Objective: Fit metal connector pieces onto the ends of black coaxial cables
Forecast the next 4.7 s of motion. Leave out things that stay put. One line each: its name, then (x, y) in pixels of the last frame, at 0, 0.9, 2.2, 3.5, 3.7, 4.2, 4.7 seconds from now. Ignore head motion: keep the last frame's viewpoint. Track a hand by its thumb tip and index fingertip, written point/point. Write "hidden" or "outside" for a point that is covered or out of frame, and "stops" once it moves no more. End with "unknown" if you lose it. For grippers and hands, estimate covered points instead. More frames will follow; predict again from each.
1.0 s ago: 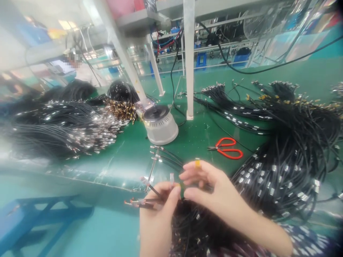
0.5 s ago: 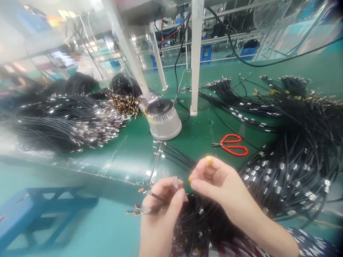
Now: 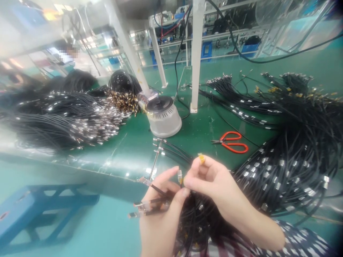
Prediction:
bunch of black cable ends: (151, 205) (152, 208) (147, 197) (154, 188) (158, 191) (157, 193) (159, 195)
black cable with metal connector: hidden hidden hidden (165, 159) (181, 162) (187, 169) (192, 169)
small yellow tape piece: (202, 158) (201, 159) (200, 156) (210, 149) (202, 142) (206, 150) (204, 189)
left hand: (185, 187)/(176, 171) (186, 188)/(177, 173) (181, 183)/(182, 195) (190, 188)/(182, 189) (194, 191)/(189, 197) (190, 186)/(188, 177) (195, 187)/(194, 183)
right hand: (183, 181)/(196, 174) (182, 181)/(192, 178) (178, 179)/(195, 171) (192, 180)/(197, 169) (182, 175)/(192, 157) (194, 176)/(196, 165) (201, 183)/(210, 212)

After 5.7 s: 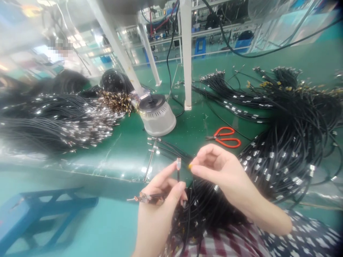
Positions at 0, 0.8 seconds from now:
small yellow tape piece: (190, 167) (180, 172)
right hand: (191, 168)/(200, 160) (183, 169)/(195, 165)

